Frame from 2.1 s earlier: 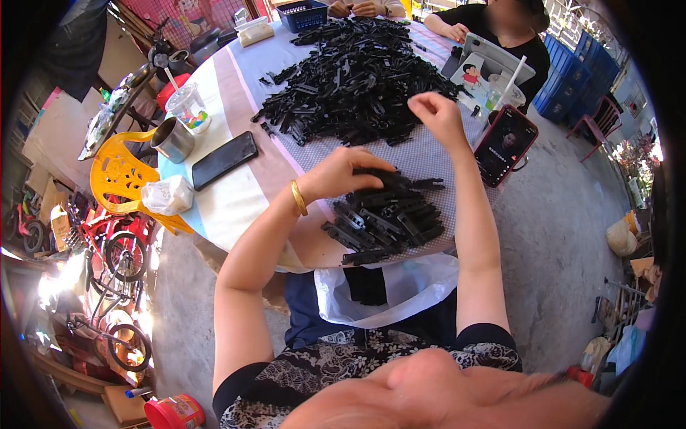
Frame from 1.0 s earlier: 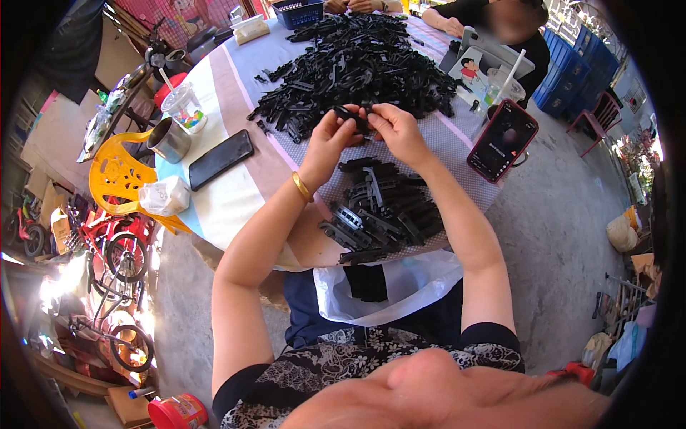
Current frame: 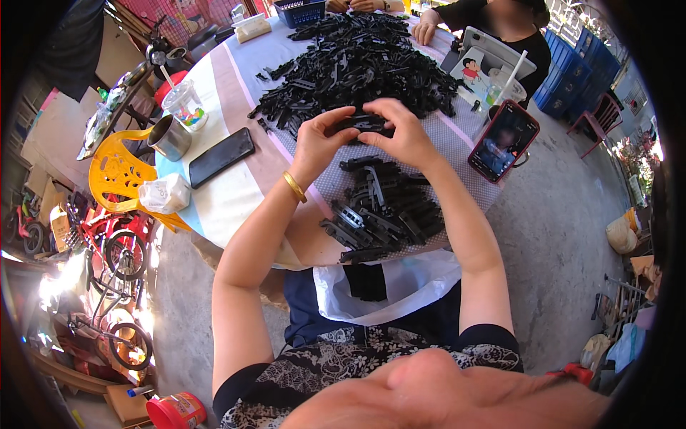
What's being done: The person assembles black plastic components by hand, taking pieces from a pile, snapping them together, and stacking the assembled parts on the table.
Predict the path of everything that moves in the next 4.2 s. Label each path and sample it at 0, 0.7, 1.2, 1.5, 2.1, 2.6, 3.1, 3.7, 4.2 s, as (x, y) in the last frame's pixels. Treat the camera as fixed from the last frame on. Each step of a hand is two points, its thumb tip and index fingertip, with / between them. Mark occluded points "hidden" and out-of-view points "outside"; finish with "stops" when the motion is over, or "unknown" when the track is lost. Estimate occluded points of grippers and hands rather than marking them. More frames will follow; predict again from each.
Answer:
black plastic part: hidden hidden hidden hidden (305, 102) (352, 123) (352, 131) (358, 125) (363, 131)
left hand: (355, 130)/(352, 109) (357, 140)/(357, 122) (365, 153)/(371, 162) (295, 112)/(297, 93) (311, 101)/(308, 94) (335, 115)/(348, 114) (341, 116)/(358, 129) (354, 134)/(354, 121) (355, 140)/(361, 126)
right hand: (366, 124)/(375, 99) (367, 141)/(369, 124) (387, 137)/(382, 130) (381, 144)/(379, 137) (392, 134)/(389, 117) (375, 125)/(370, 102) (367, 129)/(361, 118) (367, 129)/(366, 112) (369, 141)/(369, 124)

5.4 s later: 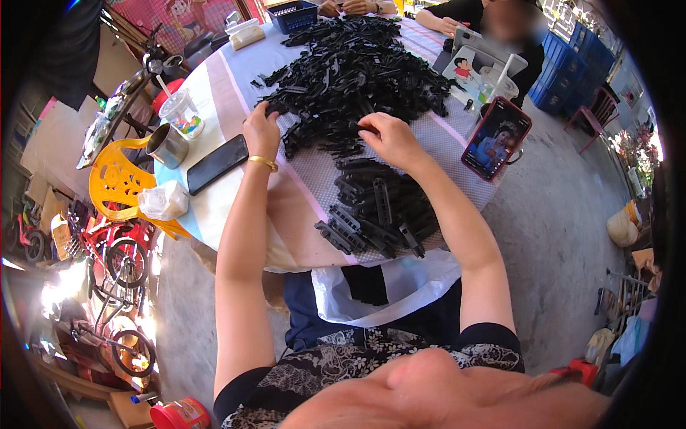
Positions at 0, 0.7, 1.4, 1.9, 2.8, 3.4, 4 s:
black plastic part: (272, 108) (345, 133) (356, 135) (350, 134) hidden hidden hidden
black plastic part: hidden hidden hidden hidden (303, 118) (313, 126) (343, 127)
left hand: (274, 112)/(267, 104) (347, 136)/(348, 137) (348, 140)/(346, 131) (349, 141)/(348, 126) (300, 124)/(309, 112) (306, 134)/(299, 128) (346, 133)/(344, 117)
right hand: (360, 139)/(361, 129) (358, 140)/(353, 129) (358, 148)/(357, 128) (359, 143)/(360, 127) (360, 159)/(362, 153) (363, 136)/(359, 119) (354, 135)/(353, 124)

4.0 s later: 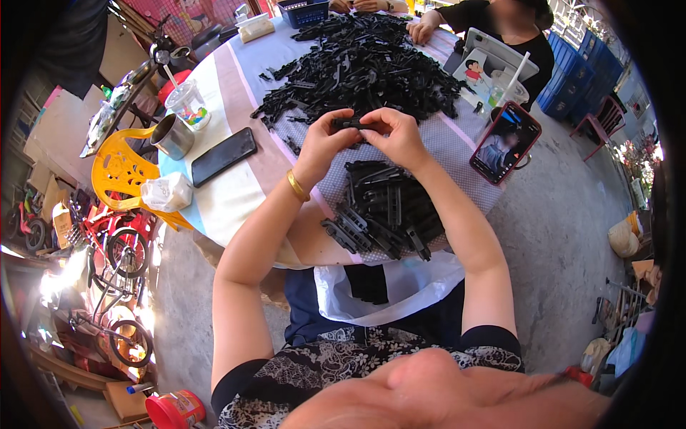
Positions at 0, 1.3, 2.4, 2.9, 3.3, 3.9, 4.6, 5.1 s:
black plastic part: hidden hidden (337, 75) (348, 114) (364, 127) (362, 123) (359, 124) (369, 127)
left hand: (356, 130)/(353, 114) (355, 139)/(356, 126) (346, 93)/(337, 92) (340, 126)/(342, 118) (353, 131)/(355, 123) (356, 132)/(359, 117) (357, 133)/(355, 120) (357, 138)/(360, 122)
right hand: (363, 133)/(363, 122) (366, 136)/(370, 119) (396, 125)/(396, 118) (388, 110)/(389, 98) (373, 139)/(370, 117) (374, 118)/(376, 120) (367, 124)/(375, 127) (372, 137)/(372, 123)

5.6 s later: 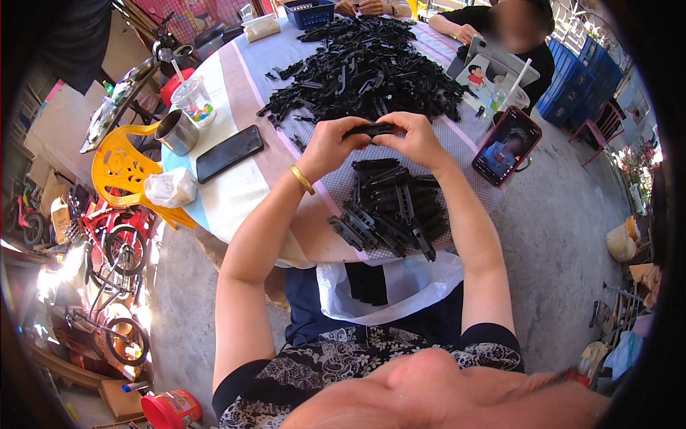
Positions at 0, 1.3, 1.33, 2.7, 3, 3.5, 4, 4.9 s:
stack of assembled black plastic parts: (390, 209) (390, 209) (390, 209) (377, 229) (375, 218) (371, 217) (351, 221) hidden
left hand: (364, 141)/(367, 126) (380, 158)/(389, 152) (383, 164)/(392, 153) (401, 338)/(416, 321) (410, 347)/(415, 322) stops
right hand: (376, 139)/(377, 125) (468, 322)/(455, 272) (450, 292)/(451, 234) (404, 304)/(410, 263) (409, 264)/(418, 235) (384, 205)/(386, 171) (408, 321)/(413, 279) (369, 294)/(367, 276)

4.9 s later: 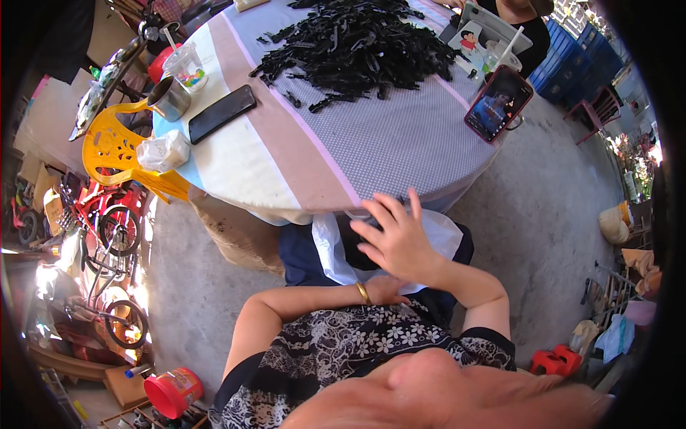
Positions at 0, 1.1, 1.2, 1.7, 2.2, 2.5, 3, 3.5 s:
right hand: (366, 246)/(363, 226) (614, 344)/(559, 357) (613, 343)/(558, 358) (607, 345)/(558, 350) (445, 125)/(451, 106) (416, 136)/(422, 109) (409, 143)/(414, 117) (412, 148)/(412, 125)

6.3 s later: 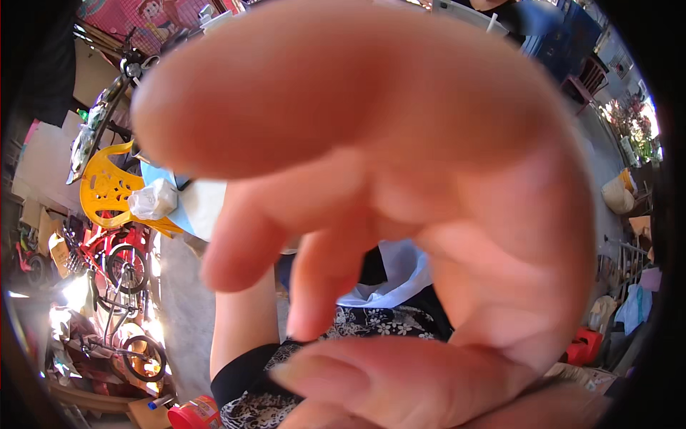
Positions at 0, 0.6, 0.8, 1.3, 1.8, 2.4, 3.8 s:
black plastic part: hidden hidden hidden (277, 95) (313, 98) (327, 111) (331, 115)
left hand: (314, 68)/(293, 52) (319, 100)/(312, 75) (315, 102)/(308, 83) (284, 91)/(282, 79) (309, 106)/(306, 95) (319, 112)/(328, 104) (327, 123)/(329, 98)
right hand: (488, 265)/outside (343, 94)/(346, 73) (331, 120)/(328, 90) (327, 145)/(316, 128) (335, 108)/(338, 101) (344, 108)/(336, 97) (339, 123)/(342, 106)

